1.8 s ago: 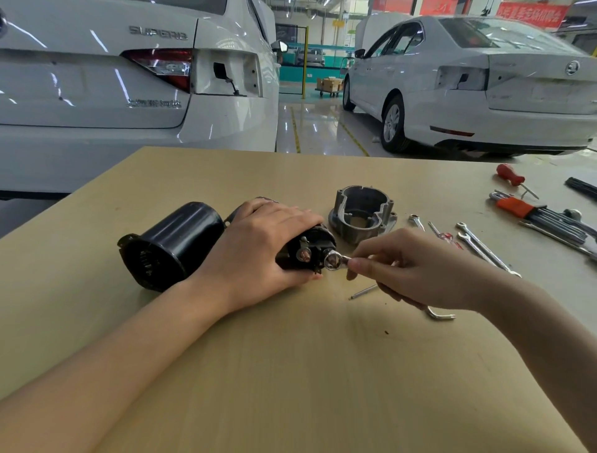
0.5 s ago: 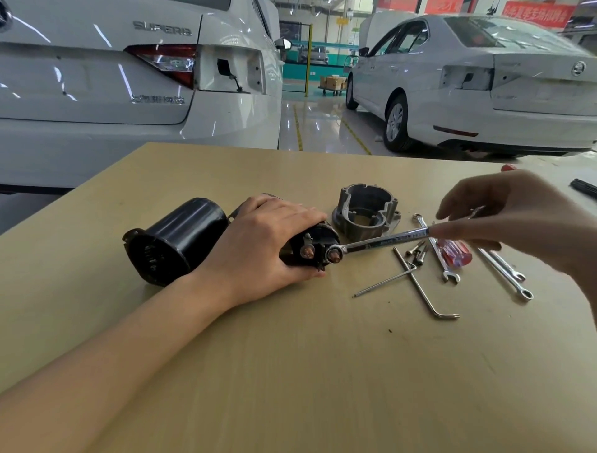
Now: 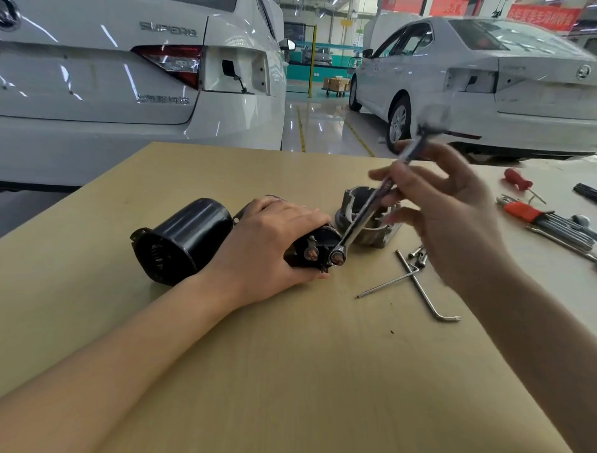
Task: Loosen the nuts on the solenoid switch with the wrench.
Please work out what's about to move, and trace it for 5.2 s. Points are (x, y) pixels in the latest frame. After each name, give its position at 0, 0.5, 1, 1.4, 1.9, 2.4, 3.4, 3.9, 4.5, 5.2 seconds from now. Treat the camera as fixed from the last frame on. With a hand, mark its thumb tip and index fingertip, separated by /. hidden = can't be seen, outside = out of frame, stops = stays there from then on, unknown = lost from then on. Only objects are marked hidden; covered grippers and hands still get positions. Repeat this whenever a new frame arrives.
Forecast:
large silver combination wrench: (387, 185) (328, 167) (399, 231) (395, 243) (403, 210) (333, 174) (400, 243) (397, 242) (314, 170) (395, 241)
solenoid terminal nut: (338, 257) (339, 254) (339, 247) (335, 241) (334, 249) (342, 253) (337, 246) (334, 244) (332, 248) (336, 244)
left hand: (325, 278)/(328, 219) (326, 276)/(326, 223) (331, 267)/(321, 219) (325, 262)/(312, 212) (324, 269)/(317, 217) (328, 274)/(319, 223) (323, 265)/(313, 213) (323, 264)/(316, 215) (318, 270)/(312, 221) (325, 263)/(315, 212)
right hand: (394, 172)/(394, 151) (325, 192)/(312, 185) (396, 226)/(397, 226) (390, 231)/(373, 230) (383, 202)/(380, 204) (328, 206)/(321, 201) (376, 236)/(372, 234) (370, 233)/(367, 230) (322, 213)/(310, 207) (362, 238)/(357, 231)

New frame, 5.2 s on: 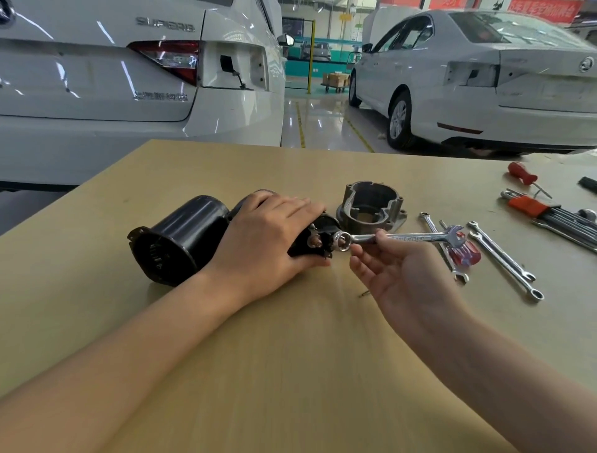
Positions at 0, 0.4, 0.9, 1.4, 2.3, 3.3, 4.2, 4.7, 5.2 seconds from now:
large silver combination wrench: (401, 238) (405, 241) (359, 166) (392, 194) (406, 205) (407, 234) (403, 244) (392, 186) (381, 165)
right hand: (367, 235)/(362, 228) (364, 241)/(366, 230) (340, 209)/(340, 182) (368, 212)/(366, 212) (367, 217)/(370, 204) (376, 238)/(379, 229) (363, 238)/(360, 230) (359, 211)/(362, 192) (359, 204)/(344, 205)

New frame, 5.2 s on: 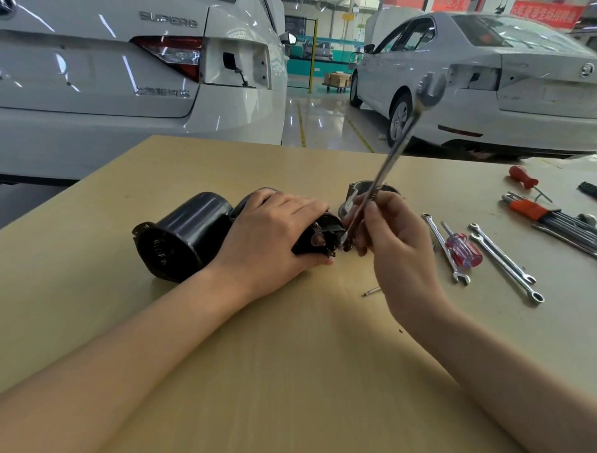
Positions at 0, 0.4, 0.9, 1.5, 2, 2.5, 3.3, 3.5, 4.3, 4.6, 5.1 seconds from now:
large silver combination wrench: (387, 165) (409, 225) (408, 237) (410, 208) (341, 158) (408, 236) (408, 237) (413, 243) (344, 160) (341, 160) (400, 203)
right hand: (363, 204)/(349, 205) (377, 229)/(377, 224) (366, 235)/(363, 228) (367, 222)/(371, 206) (339, 213)/(331, 198) (372, 238)/(377, 232) (360, 237)/(363, 232) (359, 243)/(363, 234) (333, 212)/(325, 196) (341, 207)/(326, 206) (374, 213)/(371, 217)

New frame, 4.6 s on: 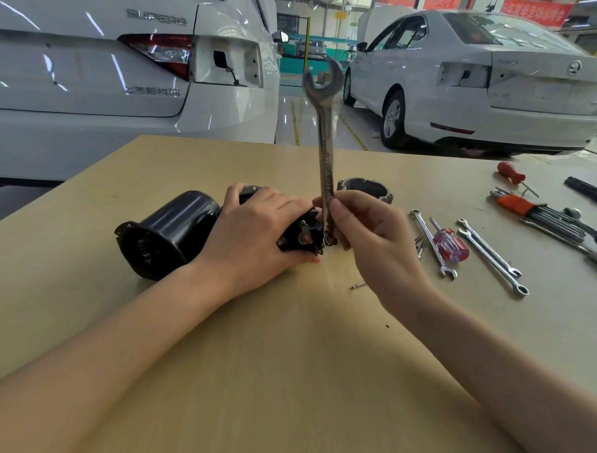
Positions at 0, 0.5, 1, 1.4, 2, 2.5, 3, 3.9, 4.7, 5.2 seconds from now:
large silver combination wrench: (326, 157) (386, 199) (397, 234) (400, 241) (330, 158) (382, 182) (397, 232) (311, 162) (394, 229) (398, 212)
right hand: (328, 204)/(312, 203) (361, 210)/(357, 214) (362, 235)/(362, 229) (360, 235)/(362, 229) (325, 206)/(319, 177) (363, 205)/(352, 201) (359, 235)/(356, 230) (318, 215)/(313, 183) (358, 231)/(356, 225) (359, 221)/(360, 214)

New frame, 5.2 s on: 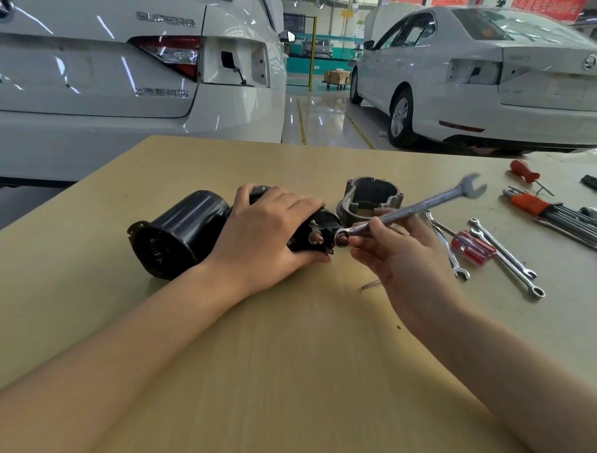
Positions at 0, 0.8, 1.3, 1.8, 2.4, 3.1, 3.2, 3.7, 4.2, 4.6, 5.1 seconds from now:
large silver combination wrench: (409, 211) (377, 148) (409, 210) (411, 222) (315, 159) (315, 171) (351, 155) (409, 224) (395, 173) (318, 158) (411, 213)
right hand: (369, 220)/(370, 213) (356, 198)/(345, 195) (370, 218)/(369, 224) (368, 223)/(365, 225) (328, 212)/(319, 190) (329, 211)/(319, 204) (343, 205)/(337, 204) (369, 225)/(368, 227) (358, 208)/(354, 192) (327, 207)/(316, 193) (376, 217)/(374, 222)

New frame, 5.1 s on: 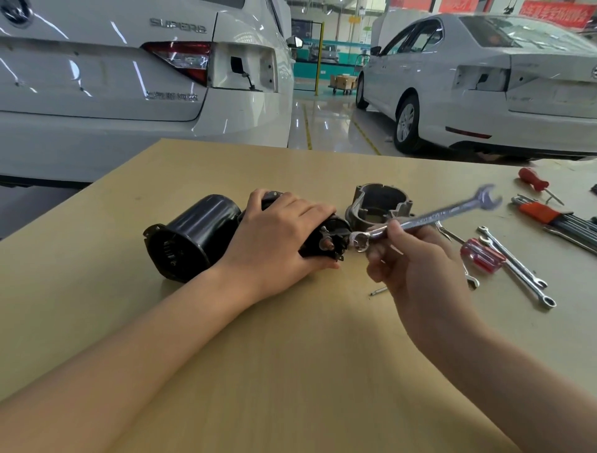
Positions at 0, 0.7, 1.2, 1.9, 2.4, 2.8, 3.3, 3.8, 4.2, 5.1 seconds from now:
large silver combination wrench: (422, 220) (424, 232) (403, 181) (340, 164) (429, 223) (425, 229) (409, 179) (386, 152) (420, 224) (419, 199)
right hand: (386, 224)/(384, 229) (381, 232)/(380, 231) (368, 214)/(370, 191) (344, 218)/(331, 203) (391, 225)/(397, 218) (379, 228)/(387, 226) (362, 211)/(369, 186) (366, 190)/(356, 177) (386, 226)/(387, 222) (374, 214)/(370, 201)

